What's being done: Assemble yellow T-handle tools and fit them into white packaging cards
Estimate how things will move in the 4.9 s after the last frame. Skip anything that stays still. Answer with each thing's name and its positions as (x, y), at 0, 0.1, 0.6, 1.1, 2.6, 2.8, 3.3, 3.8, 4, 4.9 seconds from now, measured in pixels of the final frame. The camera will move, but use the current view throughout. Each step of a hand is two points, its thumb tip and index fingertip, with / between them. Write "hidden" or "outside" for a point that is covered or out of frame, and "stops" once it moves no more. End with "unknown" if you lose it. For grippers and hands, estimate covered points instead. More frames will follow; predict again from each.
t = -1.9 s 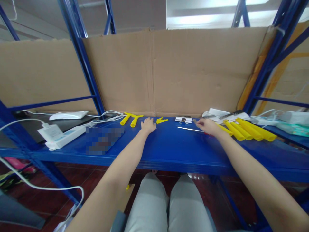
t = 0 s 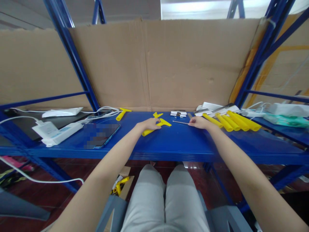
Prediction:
yellow T-shaped scraper handle: (154, 128) (155, 128) (155, 129) (155, 129) (155, 130) (155, 130) (155, 130) (154, 131) (155, 130) (161, 127)
flat metal scraper blade: (190, 115) (190, 115) (190, 115) (190, 115) (190, 115) (190, 115) (193, 114) (192, 118) (192, 118) (175, 124)
right hand: (189, 124)/(189, 125) (188, 123)/(187, 124) (181, 119)/(178, 118) (188, 116)/(184, 115) (188, 116)/(192, 117) (190, 119)/(193, 117) (193, 114)/(194, 115) (191, 115)/(194, 114) (191, 114)/(195, 113) (173, 120)/(172, 115)

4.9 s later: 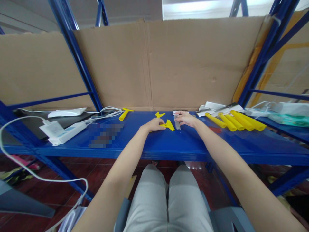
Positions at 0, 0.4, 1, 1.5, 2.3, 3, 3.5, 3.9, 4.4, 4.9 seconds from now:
yellow T-shaped scraper handle: (163, 126) (164, 126) (164, 125) (164, 125) (163, 124) (162, 125) (152, 126) (149, 127) stops
flat metal scraper blade: (177, 124) (174, 122) (173, 123) (173, 122) (170, 121) (169, 123) (163, 122) stops
left hand: (165, 129)/(165, 127) (165, 128)/(166, 126) (166, 126)/(167, 124) (165, 126)/(172, 123) (164, 125)/(170, 121) (162, 126)/(169, 122) (157, 125)/(164, 123) (156, 125)/(160, 124) stops
right hand: (175, 120)/(175, 114) (173, 119)/(173, 115) (171, 119)/(173, 118) (170, 118)/(173, 118) (170, 125)/(174, 126) (175, 120)/(175, 123) (167, 115)/(163, 112) (162, 118)/(156, 116) (160, 117)/(158, 118) (163, 117)/(161, 115)

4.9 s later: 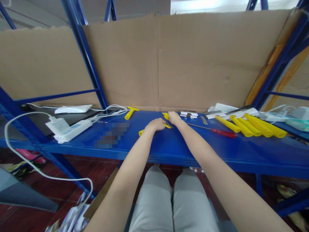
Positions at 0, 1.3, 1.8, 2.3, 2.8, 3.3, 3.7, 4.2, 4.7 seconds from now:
yellow T-shaped scraper handle: (156, 128) (168, 127) (169, 127) stops
flat metal scraper blade: (168, 125) (178, 126) (179, 126) hidden hidden hidden hidden hidden hidden
small yellow clamp plate: (167, 115) (182, 122) (182, 122) (181, 123) stops
left hand: (164, 126)/(169, 125) (171, 128)/(178, 125) (171, 128)/(178, 124) (172, 128)/(177, 123) (172, 127)/(176, 119) (173, 127)/(178, 122) (172, 127)/(177, 124) (172, 128)/(175, 124) (172, 128)/(173, 127)
right hand: (169, 117)/(167, 116) (180, 120)/(180, 119) (180, 121)/(180, 120) (179, 121)/(179, 120) (178, 120)/(179, 121) (175, 120)/(178, 122) (176, 123)/(176, 124) (177, 125)/(179, 125) (177, 124)/(180, 125)

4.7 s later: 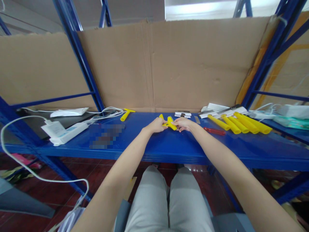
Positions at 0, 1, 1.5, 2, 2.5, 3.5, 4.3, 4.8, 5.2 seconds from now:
right hand: (170, 124)/(173, 125) (169, 124)/(174, 125) (174, 122)/(177, 122) (186, 120)/(182, 119) (182, 121)/(180, 121) (173, 120)/(171, 122) stops

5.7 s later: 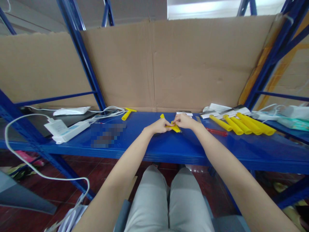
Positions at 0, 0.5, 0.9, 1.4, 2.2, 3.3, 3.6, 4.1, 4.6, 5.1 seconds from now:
small yellow clamp plate: (176, 127) (176, 127) (176, 126) (176, 126) (174, 124) (174, 122) (173, 122) stops
left hand: (170, 130)/(175, 128) (170, 129)/(174, 127) (170, 129)/(174, 128) (171, 129)/(175, 126) (170, 128)/(173, 124) (170, 126)/(172, 119) (169, 125)/(172, 120) (167, 125)/(172, 122) (167, 126)/(173, 123) (167, 126)/(172, 125)
right hand: (177, 122)/(172, 125) (177, 118)/(172, 119) (173, 122)/(175, 121) (172, 123)/(174, 120) (171, 124)/(173, 123) (178, 118)/(179, 119) (194, 119)/(190, 118) (192, 121)/(188, 118) (191, 120)/(187, 118) (187, 120)/(187, 120)

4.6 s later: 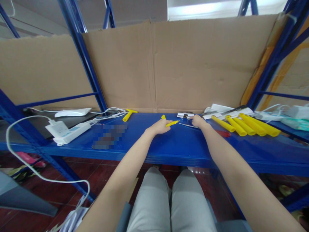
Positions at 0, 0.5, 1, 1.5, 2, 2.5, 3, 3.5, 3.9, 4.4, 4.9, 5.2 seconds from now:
yellow T-shaped scraper handle: (166, 126) (166, 126) (166, 126) (166, 126) (166, 127) (166, 127) (166, 126) (159, 126) (161, 132) stops
small yellow clamp plate: (173, 123) (173, 123) (173, 123) (173, 123) (173, 123) (173, 123) (173, 123) (168, 106) (168, 117) stops
left hand: (169, 127)/(174, 124) (168, 127)/(174, 126) (169, 128)/(174, 124) (168, 128)/(174, 125) (168, 128)/(174, 126) (168, 128)/(174, 124) (168, 127)/(175, 126) (169, 115)/(166, 116) (169, 122)/(169, 120) stops
right hand: (193, 121)/(188, 119) (188, 121)/(189, 121) (189, 119)/(189, 120) (189, 119)/(188, 119) (190, 120)/(186, 119) (187, 120)/(186, 120) (188, 122)/(188, 122) (188, 118)/(186, 118) (183, 115)/(182, 117) (173, 114)/(176, 116) (172, 118)/(173, 119) (172, 119)/(173, 119)

